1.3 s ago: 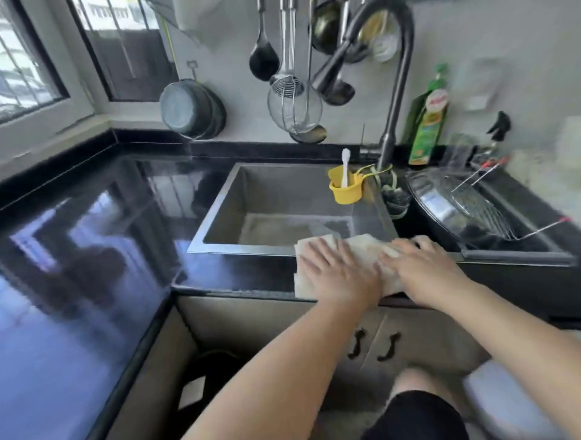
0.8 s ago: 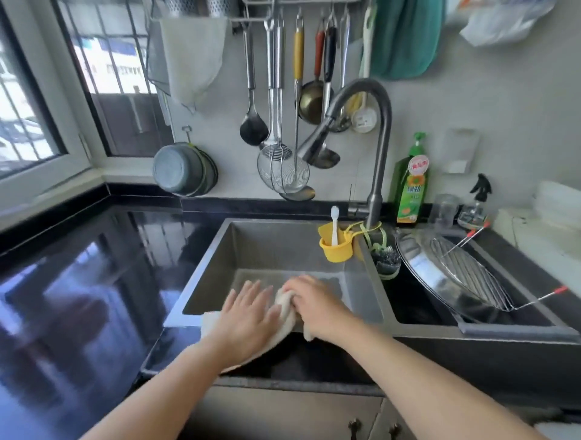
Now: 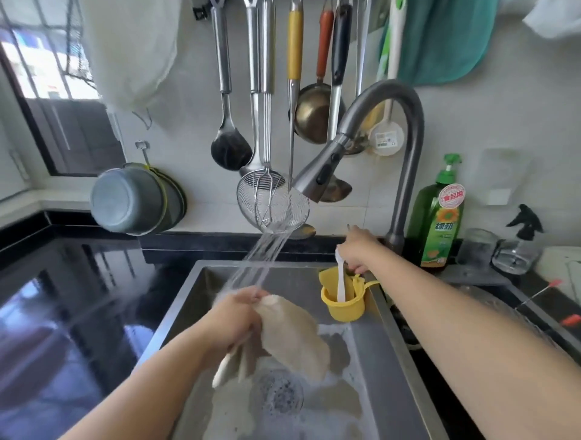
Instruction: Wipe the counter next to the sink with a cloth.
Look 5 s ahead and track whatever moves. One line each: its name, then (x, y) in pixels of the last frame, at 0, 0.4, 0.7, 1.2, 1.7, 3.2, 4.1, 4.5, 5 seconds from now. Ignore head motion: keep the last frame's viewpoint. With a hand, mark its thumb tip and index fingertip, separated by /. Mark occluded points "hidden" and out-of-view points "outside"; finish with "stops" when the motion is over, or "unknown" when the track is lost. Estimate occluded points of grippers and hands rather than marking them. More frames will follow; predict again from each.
off-white cleaning cloth: (281, 337) (239, 357) (219, 336) (254, 349) (279, 352) (304, 309) (302, 315) (285, 322) (286, 325)
steel pull-out faucet spray head: (318, 172) (318, 172) (321, 169) (321, 251) (313, 251) (325, 186) stops
thin steel faucet lever: (349, 230) (360, 238) stops
left hand: (252, 335)/(275, 315) (225, 336)/(238, 309) (223, 298)/(229, 291) (250, 318)/(258, 312) (266, 326)/(283, 310) (301, 291)/(304, 287) (294, 313)/(304, 295) (270, 296)/(274, 292) (296, 286)/(282, 299)
right hand: (344, 249)/(351, 236) (297, 305)/(295, 288) (323, 130)/(333, 139) (310, 254)/(311, 231) (297, 260)/(308, 234) (361, 251)/(358, 231) (293, 297)/(279, 305) (290, 285)/(256, 311) (288, 288)/(276, 298)

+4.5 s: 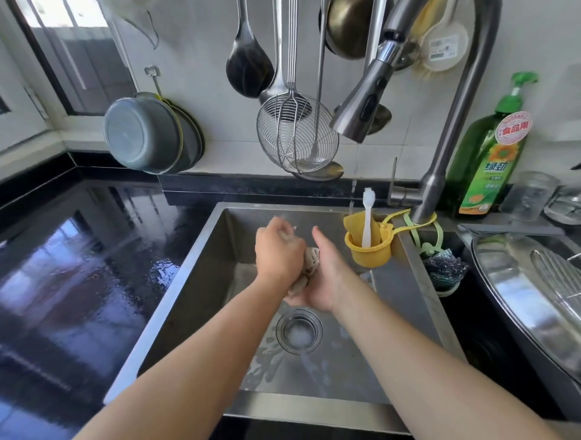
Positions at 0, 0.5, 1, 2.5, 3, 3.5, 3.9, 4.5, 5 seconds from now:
off-white cleaning cloth: (307, 265) (307, 268) hidden (324, 252) (361, 386) outside outside (160, 215) outside
left hand: (291, 239)/(296, 235) (319, 230)/(304, 242) (286, 251)/(287, 258) (337, 320)/(332, 252) (318, 323)/(293, 286) outside/(411, 410) outside (149, 211)/(149, 196) outside
right hand: (313, 228)/(277, 253) (311, 232)/(297, 241) (306, 246)/(296, 266) (341, 153)/(336, 193) (549, 369)/(548, 353) outside/(478, 420) outside (167, 216)/(173, 202) outside

